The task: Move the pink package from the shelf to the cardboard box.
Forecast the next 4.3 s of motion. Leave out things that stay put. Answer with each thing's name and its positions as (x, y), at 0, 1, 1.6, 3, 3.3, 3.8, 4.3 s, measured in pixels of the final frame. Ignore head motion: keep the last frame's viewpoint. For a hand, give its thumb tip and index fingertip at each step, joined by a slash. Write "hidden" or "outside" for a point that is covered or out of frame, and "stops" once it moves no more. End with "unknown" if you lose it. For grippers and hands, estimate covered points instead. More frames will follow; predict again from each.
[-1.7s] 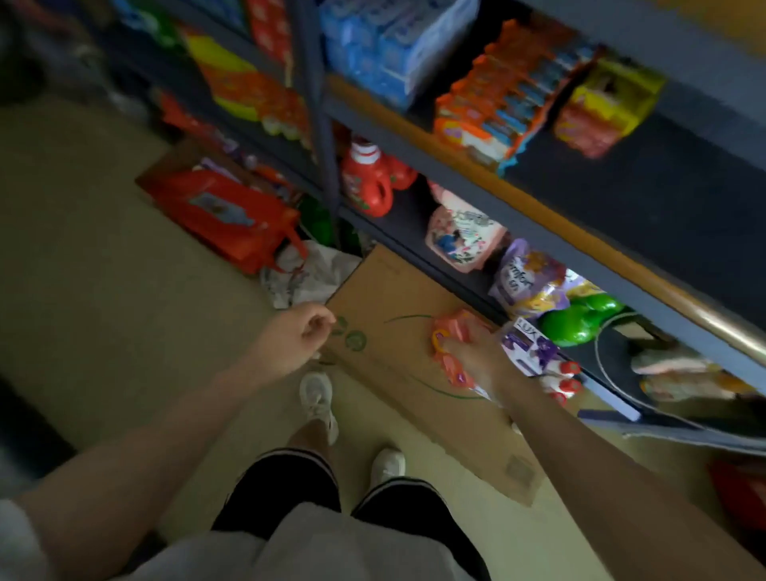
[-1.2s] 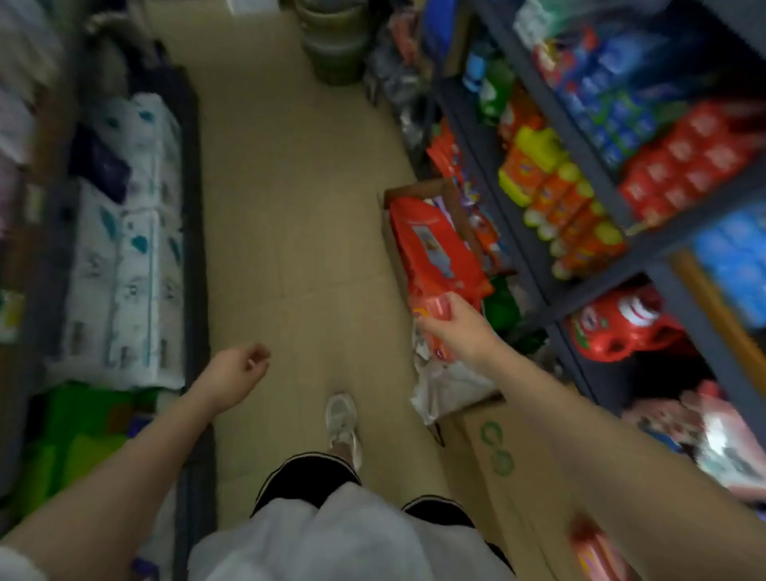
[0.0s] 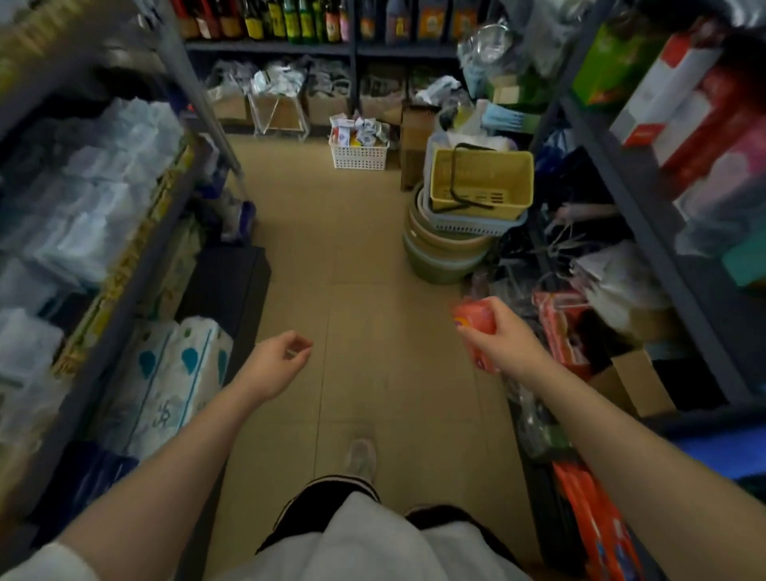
pink soap package: (478, 332) (493, 156) (477, 198) hidden hidden hidden hidden
left hand: (310, 350)/(313, 346) (417, 135)/(418, 137) (465, 124)/(465, 131) (545, 404)/(547, 417) outside unknown
right hand: (456, 327)/(467, 316) (483, 151)/(491, 152) (483, 198)/(483, 202) (475, 525)/(481, 526) outside unknown

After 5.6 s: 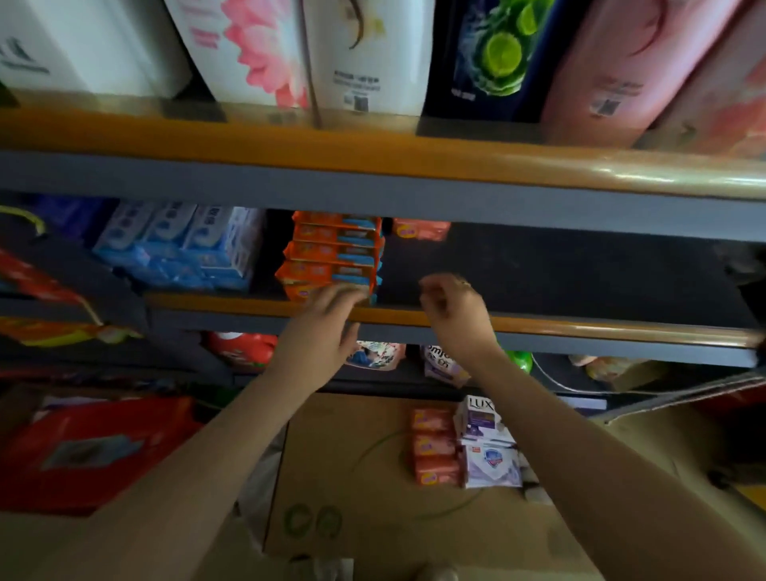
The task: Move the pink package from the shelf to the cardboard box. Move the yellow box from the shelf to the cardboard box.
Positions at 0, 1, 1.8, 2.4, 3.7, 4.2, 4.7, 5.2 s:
pink soap package: (421, 229) (422, 285) (459, 392) (483, 423) (433, 443) stops
left hand: (357, 324)/(362, 289) (408, 299)/(390, 245) (452, 411)/(449, 378) (465, 401)/(484, 431) (423, 442)/(415, 421) (427, 395)/(426, 376) (366, 331)/(354, 249) (360, 337)/(351, 256)
right hand: (428, 296)/(421, 281) (426, 299)/(431, 274) (460, 411)/(474, 374) (501, 398)/(492, 385) (472, 446)/(469, 441) (469, 372)/(464, 373) (424, 236)/(425, 211) (428, 216)/(445, 183)

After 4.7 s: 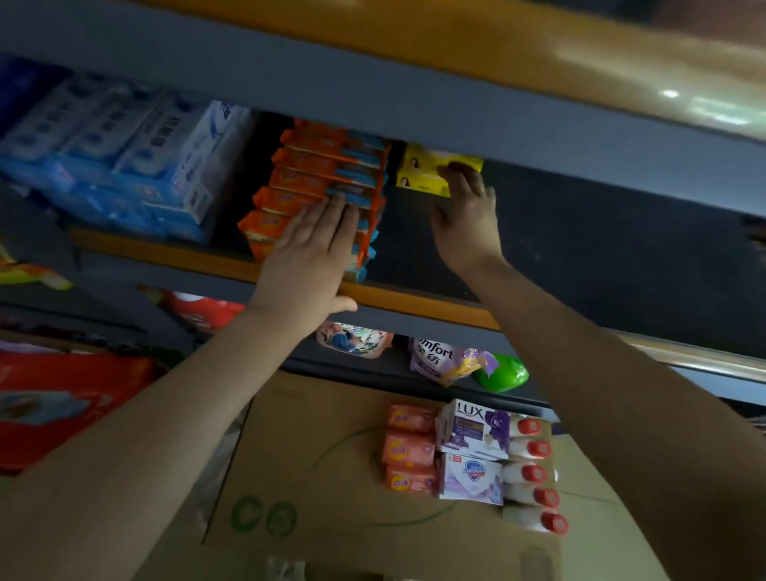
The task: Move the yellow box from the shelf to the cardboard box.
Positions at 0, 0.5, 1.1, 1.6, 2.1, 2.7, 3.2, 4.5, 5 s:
yellow soap box: (438, 161) (428, 161) (442, 236) (403, 438) (412, 527) outside outside (456, 536) (463, 545)
left hand: (348, 311)/(345, 208) (340, 318)/(341, 217) (380, 294)/(358, 197) (374, 410)/(377, 368) (354, 500)/(375, 430) outside outside (402, 488)/(416, 493) (395, 433)/(407, 432)
right hand: (434, 205)/(439, 174) (442, 182)/(467, 144) (445, 264)/(461, 226) (466, 399)/(437, 396) (404, 543)/(474, 465) outside/(600, 562) outside (452, 541)/(449, 495) (465, 506)/(463, 485)

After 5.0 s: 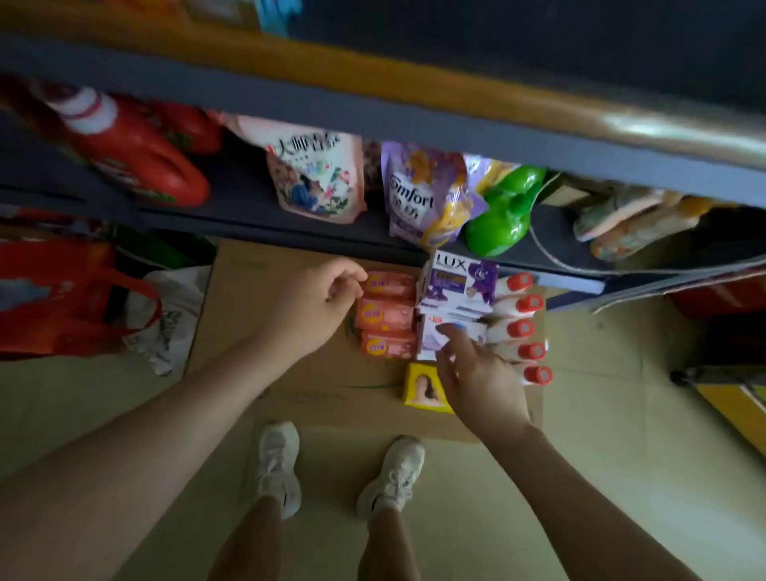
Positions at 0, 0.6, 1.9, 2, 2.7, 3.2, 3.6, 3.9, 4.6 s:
yellow soap box: outside outside (388, 59) (374, 90) (379, 197) (380, 256) (384, 283) (384, 343) (440, 385)
left hand: (353, 279)/(368, 278) (296, 103)/outside outside (350, 15)/outside (342, 163)/(343, 142) (353, 268)/(355, 172) (320, 311)/(327, 241) (344, 352)/(354, 288) (397, 381)/(404, 379)
right hand: (437, 356)/(437, 338) outside (369, 141)/outside (352, 180)/outside (433, 242)/(419, 215) (426, 239)/(406, 239) (394, 334)/(441, 211) (397, 391)/(414, 309) (459, 381)/(458, 398)

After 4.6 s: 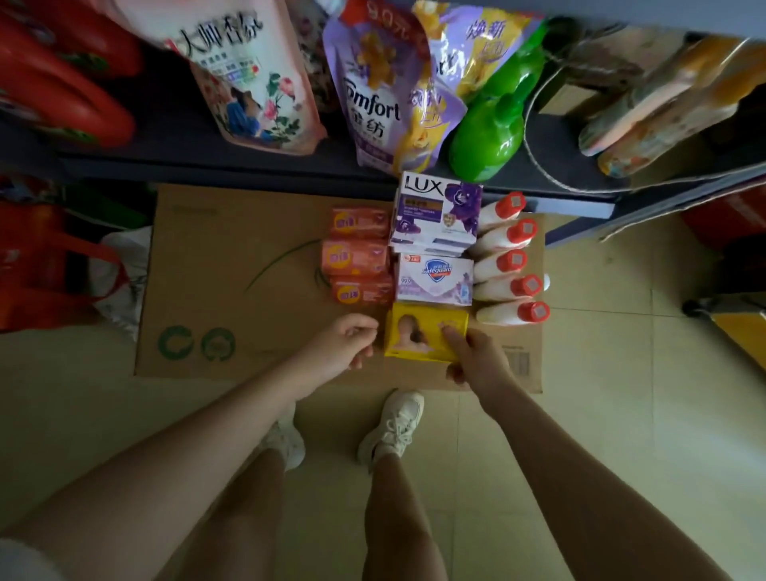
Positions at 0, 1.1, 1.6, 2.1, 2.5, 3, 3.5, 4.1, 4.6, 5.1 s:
yellow soap box: (426, 332) hidden hidden hidden (405, 337) stops
yellow soap box: outside outside outside outside outside (275, 7) (330, 112) (315, 220) (389, 328) (438, 329)
left hand: (372, 331)/(380, 328) outside unknown
right hand: (445, 327)/(446, 345) outside outside outside outside (395, 79)/(381, 53) (377, 197)/(421, 64) (349, 319)/(404, 200) (376, 364)/(416, 279) (438, 351)/(452, 290)

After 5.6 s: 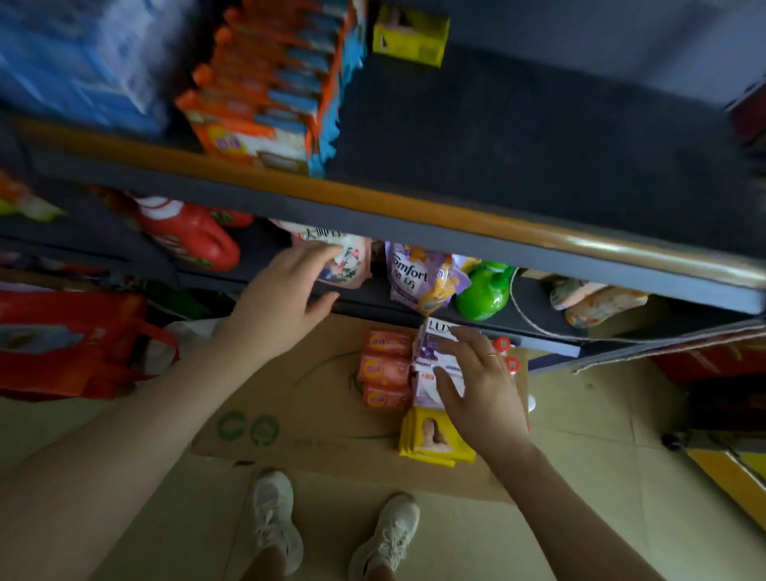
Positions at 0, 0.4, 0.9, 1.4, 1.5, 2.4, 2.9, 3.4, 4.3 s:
yellow soap box: (410, 36) (410, 36) (403, 41) (389, 103) (389, 114) (324, 349) (377, 410) (452, 431) (454, 456)
left hand: (335, 292)/(339, 246) (305, 226)/(300, 102) (315, 189)/(300, 104) (306, 228)/(296, 113) (303, 231)/(295, 117) (305, 356)/(323, 317) (367, 422)/(368, 396) (440, 423)/(431, 417) (289, 301)/(294, 246)
right hand: (437, 366)/(436, 352) (413, 127)/(405, 113) (412, 67)/(419, 16) (387, 139)/(419, 98) (393, 155)/(419, 102) (346, 379)/(366, 335) (402, 397)/(417, 389) (463, 438)/(472, 437) (401, 323)/(389, 314)

